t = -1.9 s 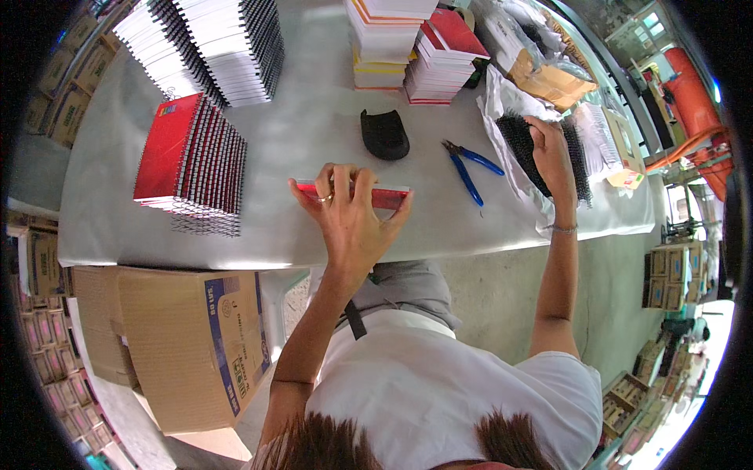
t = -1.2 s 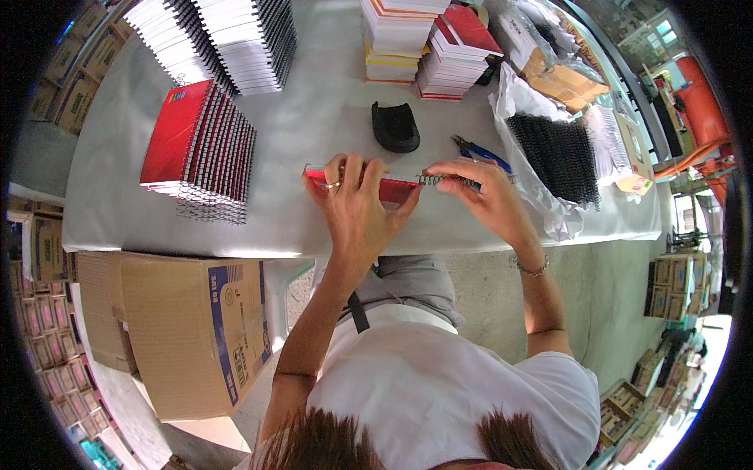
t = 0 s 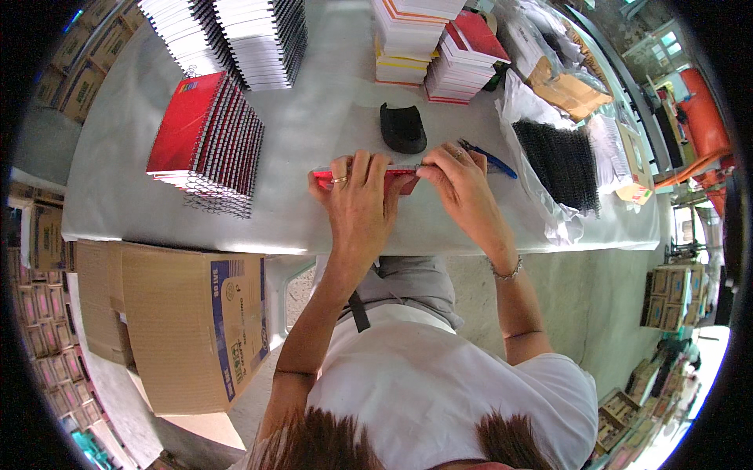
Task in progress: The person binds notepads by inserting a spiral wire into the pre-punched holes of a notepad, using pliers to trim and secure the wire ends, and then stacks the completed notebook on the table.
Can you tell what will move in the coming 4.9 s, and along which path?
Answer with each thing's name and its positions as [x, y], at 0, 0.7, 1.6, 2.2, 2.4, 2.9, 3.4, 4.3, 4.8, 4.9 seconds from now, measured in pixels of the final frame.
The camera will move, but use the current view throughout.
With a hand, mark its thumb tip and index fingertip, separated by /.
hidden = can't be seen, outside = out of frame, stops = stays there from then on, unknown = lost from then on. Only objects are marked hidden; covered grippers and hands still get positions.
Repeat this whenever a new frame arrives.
red notepad: [366, 181] [365, 183] [355, 185] [354, 181] [353, 183] [349, 186] [351, 196] [358, 190] [371, 183] [374, 177]
black spiral wire: [445, 175] [446, 183] [441, 220] [422, 204] [419, 208] [415, 213] [408, 216] [389, 197] [382, 171] [379, 159]
curved black rubber pad: [402, 129] [402, 129] [413, 176] [401, 176] [398, 179] [388, 205] [377, 208] [358, 159] [395, 108] [400, 107]
left hand: [393, 186]/[386, 162] [360, 182]/[329, 165] [372, 200]/[309, 141] [371, 201]/[318, 142] [370, 201]/[318, 142] [366, 205]/[321, 145] [367, 210]/[325, 150] [365, 205]/[322, 144] [370, 186]/[330, 145] [364, 180]/[329, 148]
right hand: [423, 172]/[429, 166] [427, 146]/[420, 136] [437, 176]/[430, 175] [418, 179]/[423, 181] [426, 185]/[426, 186] [418, 210]/[413, 200] [407, 211]/[405, 204] [376, 171]/[380, 158] [407, 133]/[412, 106] [429, 137]/[436, 109]

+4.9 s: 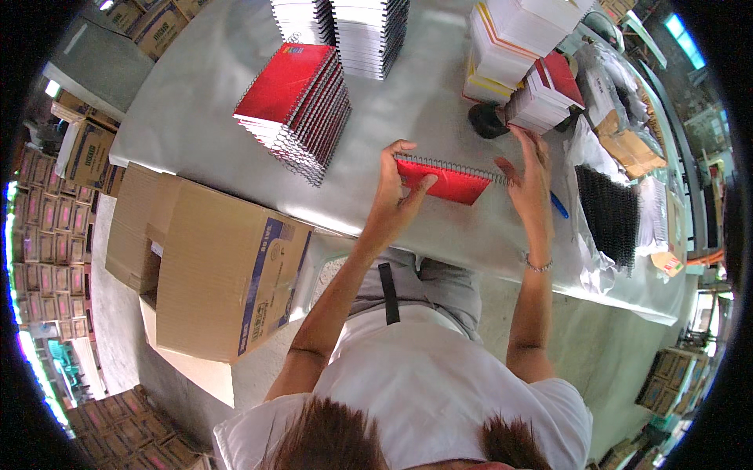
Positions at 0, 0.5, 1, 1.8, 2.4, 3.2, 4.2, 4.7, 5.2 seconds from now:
red notepad: [444, 182] [448, 180] [451, 178] [391, 110] [285, 81] stops
black spiral wire: [453, 167] [460, 166] [459, 164] [391, 72] [256, 65] [249, 71] stops
blue-handled pliers: [555, 203] [534, 214] [422, 214] [507, 208] [532, 194] stops
left hand: [436, 182]/[410, 145] [422, 171]/[423, 159] [410, 179]/[422, 164] [347, 106]/[340, 95] [236, 90]/[238, 96] [239, 93]/[240, 99] [317, 131]/[251, 83] [315, 132]/[245, 90] [298, 119]/[204, 98]
right hand: [500, 159]/[511, 134] [521, 205]/[540, 186] [413, 220]/[429, 190] [505, 186]/[506, 175] [527, 181]/[534, 165] [573, 93]/[577, 83] [568, 88]/[572, 79] [566, 91]/[569, 80] [568, 82]/[568, 89]

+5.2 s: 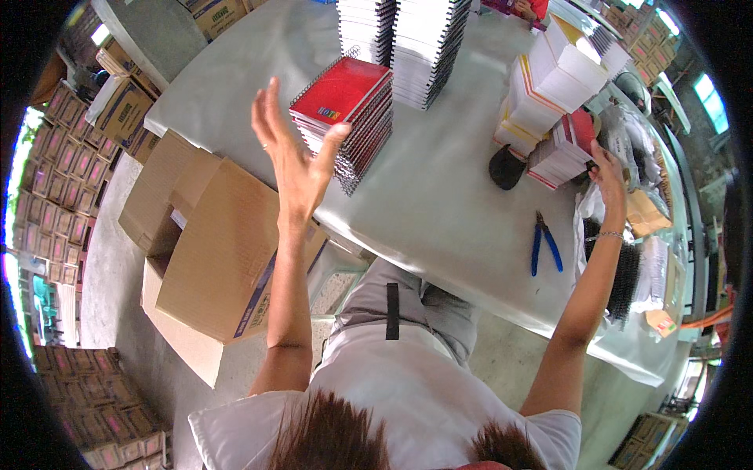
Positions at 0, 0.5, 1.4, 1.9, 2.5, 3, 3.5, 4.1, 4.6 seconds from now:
red notepad: [582, 133] [590, 167] [451, 207] stops
left hand: [355, 126]/[274, 84] [427, 167]/[424, 148] [454, 219]/[473, 203] [451, 223]/[471, 206] [485, 232]/[470, 211] [487, 232]/[475, 214] [488, 232]/[482, 215] stops
right hand: [593, 141]/[591, 147] [600, 193]/[609, 178] [595, 248]/[608, 235] [597, 246]/[607, 223] [606, 240]/[611, 222] [600, 243]/[602, 230] [515, 233]/[516, 219] [504, 229]/[506, 216] [501, 228]/[506, 217]

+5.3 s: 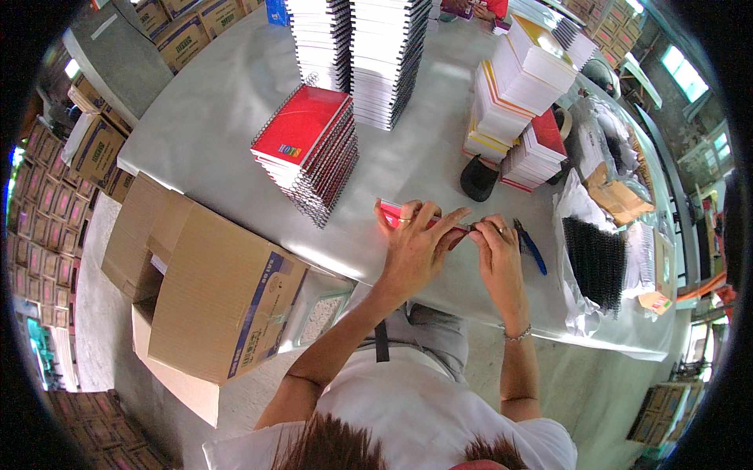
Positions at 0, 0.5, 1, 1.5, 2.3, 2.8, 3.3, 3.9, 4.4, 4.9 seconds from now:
curved black rubber pad: [479, 179] [479, 179] [479, 179] [479, 179] [478, 195] [492, 235] [480, 228] [484, 219] [472, 252] [459, 223]
black spiral wire: [486, 233] [482, 227] [481, 230] [482, 228] [489, 274] [491, 276] [490, 277] [484, 276] [475, 280] [465, 267]
left hand: [452, 238]/[468, 211] [442, 242]/[461, 207] [440, 238]/[460, 205] [441, 232]/[447, 193] [438, 247]/[423, 214] [443, 250]/[422, 211] [439, 250]/[421, 211] [437, 253]/[412, 188] stops
right hand: [472, 239]/[478, 224] [466, 233]/[472, 220] [462, 231]/[470, 217] [458, 227]/[466, 217] [467, 217]/[485, 202] [519, 259]/[500, 244] [502, 254]/[500, 244] [471, 246]/[483, 233] [490, 276]/[487, 259] [458, 253]/[468, 234]

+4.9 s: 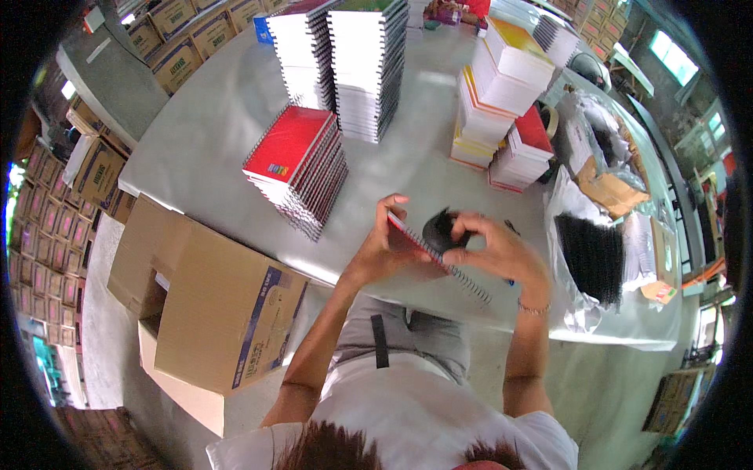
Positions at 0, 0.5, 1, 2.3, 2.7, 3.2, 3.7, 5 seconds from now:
curved black rubber pad: [444, 231] [448, 223] [436, 224] [446, 209] stops
blue-handled pliers: [512, 230] [512, 230] [512, 230] [485, 265] [420, 271] [412, 273] [473, 254] [516, 248]
red notepad: [416, 244] [417, 244] [422, 247] [440, 241] [440, 240] [441, 237] [405, 199] [293, 150]
black spiral wire: [456, 274] [444, 263] [442, 257] [450, 228] [451, 230] [449, 222] [404, 170] [311, 149]
left hand: [429, 261]/[401, 200] [426, 264]/[404, 204] [427, 261]/[409, 204] [410, 228]/[409, 222] [413, 236]/[417, 222] [403, 238]/[412, 227] [373, 196]/[367, 183] [324, 112]/[348, 117]
right hand: [446, 261]/[456, 242] [447, 251]/[456, 238] [440, 245]/[445, 233] [470, 270]/[493, 241] [415, 285]/[430, 248] [406, 286]/[418, 252] [468, 263]/[471, 241] [539, 187]/[538, 175]

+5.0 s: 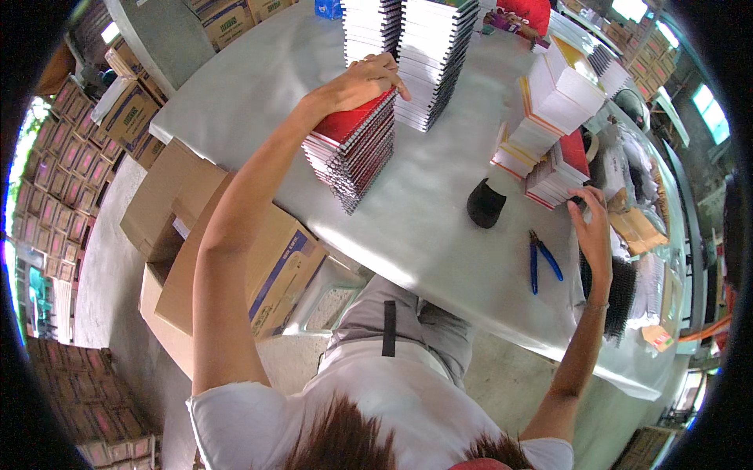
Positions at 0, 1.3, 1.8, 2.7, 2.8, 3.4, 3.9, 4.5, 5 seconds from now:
red notepad: [574, 153] [577, 152] [563, 252] [449, 231] [449, 231] [449, 230] stops
left hand: [386, 86]/[408, 96] [481, 227]/[498, 218] [489, 205]/[507, 216] [441, 244]/[463, 229] [442, 245]/[464, 230] [473, 259]/[467, 235] [481, 257]/[465, 239] [475, 255]/[476, 238] [474, 255]/[475, 239]
right hand: [574, 205]/[575, 193] [575, 179]/[576, 161] [588, 260]/[586, 251] [588, 266]/[595, 249] [588, 266]/[595, 248] [591, 264]/[598, 241] [610, 255]/[613, 238] [493, 252]/[495, 238] [492, 248]/[494, 236]

